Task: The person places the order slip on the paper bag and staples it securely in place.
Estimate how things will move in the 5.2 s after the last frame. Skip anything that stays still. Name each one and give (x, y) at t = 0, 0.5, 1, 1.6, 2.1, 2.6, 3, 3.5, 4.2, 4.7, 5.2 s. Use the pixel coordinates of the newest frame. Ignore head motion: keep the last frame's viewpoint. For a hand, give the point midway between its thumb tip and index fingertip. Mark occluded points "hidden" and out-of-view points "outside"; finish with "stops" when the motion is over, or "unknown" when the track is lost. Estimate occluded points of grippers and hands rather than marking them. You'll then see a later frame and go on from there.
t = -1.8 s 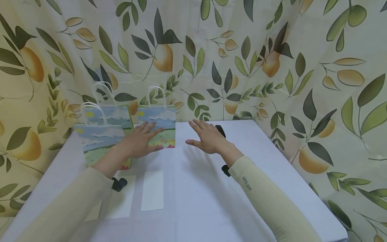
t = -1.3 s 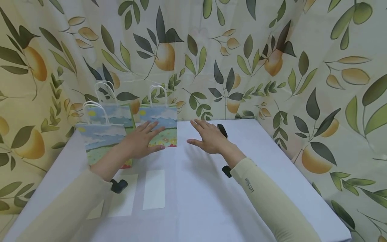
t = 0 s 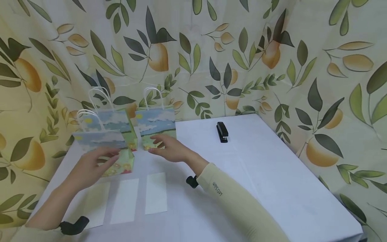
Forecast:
landscape-print paper bag: (106, 153) (106, 153) (106, 153) (107, 151) (123, 145) (145, 142) (159, 141) (170, 140) (172, 142) stops
left hand: (127, 154) (86, 154) (92, 147) (96, 146) (112, 141) (135, 136) (151, 136) (161, 137) (163, 140) stops
right hand: (156, 143) (137, 144) (133, 145) (136, 144) (151, 138) (169, 131) (183, 127) (193, 128) (194, 132) (193, 132) (194, 136)

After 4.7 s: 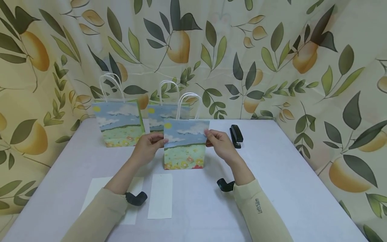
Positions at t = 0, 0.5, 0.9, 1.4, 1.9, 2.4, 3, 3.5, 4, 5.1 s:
white order slip: (161, 196) (161, 196) (161, 196) (161, 196) (161, 196) (161, 196) (161, 196) (161, 196) (161, 196) (174, 152)
left hand: (175, 140) (177, 141) (176, 142) (176, 142) (176, 142) (172, 144) (165, 172) (164, 179) (165, 180) (174, 139)

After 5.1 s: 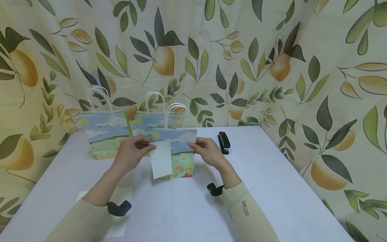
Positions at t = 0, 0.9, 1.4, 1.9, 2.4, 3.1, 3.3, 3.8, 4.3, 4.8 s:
white order slip: (161, 159) (172, 147) (174, 146) stops
left hand: (161, 146) (171, 131) (174, 133) (175, 135) (178, 137) (177, 138) stops

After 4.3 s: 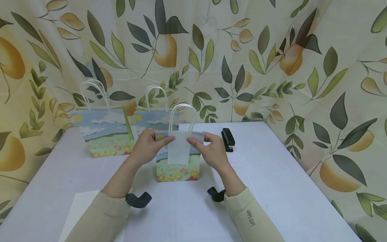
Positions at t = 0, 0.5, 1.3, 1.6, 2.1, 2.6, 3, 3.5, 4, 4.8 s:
black stapler: (228, 139) (228, 139) (228, 139) (228, 139) (228, 139) (228, 140) (227, 139) (226, 140) (225, 135) (226, 124)
right hand: (196, 139) (197, 139) (198, 138) (204, 139) (234, 129) (237, 136) (235, 137) (233, 137) (232, 133) (230, 126)

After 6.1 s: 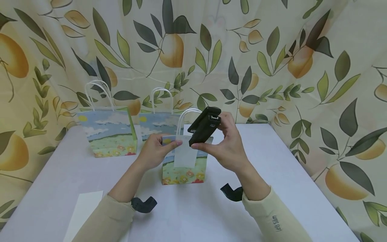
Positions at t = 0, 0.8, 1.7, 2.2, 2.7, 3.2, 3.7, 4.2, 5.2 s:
black stapler: (205, 126) (198, 125) (194, 125) (194, 125) (194, 125) (195, 125) (195, 125) (195, 124) (200, 127)
left hand: (188, 143) (188, 144) (189, 143) (188, 139) (197, 138) (195, 139) (196, 138) (195, 137) (192, 138)
right hand: (206, 131) (204, 124) (196, 134) (196, 134) (197, 134) (196, 134) (196, 134) (196, 133) (201, 132)

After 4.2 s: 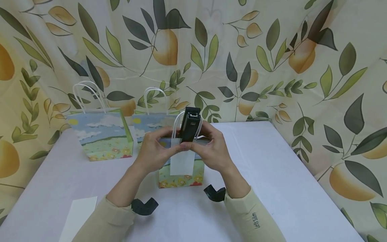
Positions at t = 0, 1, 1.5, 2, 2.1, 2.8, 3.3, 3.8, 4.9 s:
black stapler: (191, 125) (196, 128) (204, 123) (198, 128) (196, 128) (195, 125) (190, 126) stops
right hand: (192, 134) (197, 134) (203, 128) (200, 133) (199, 133) (195, 134) (192, 135) stops

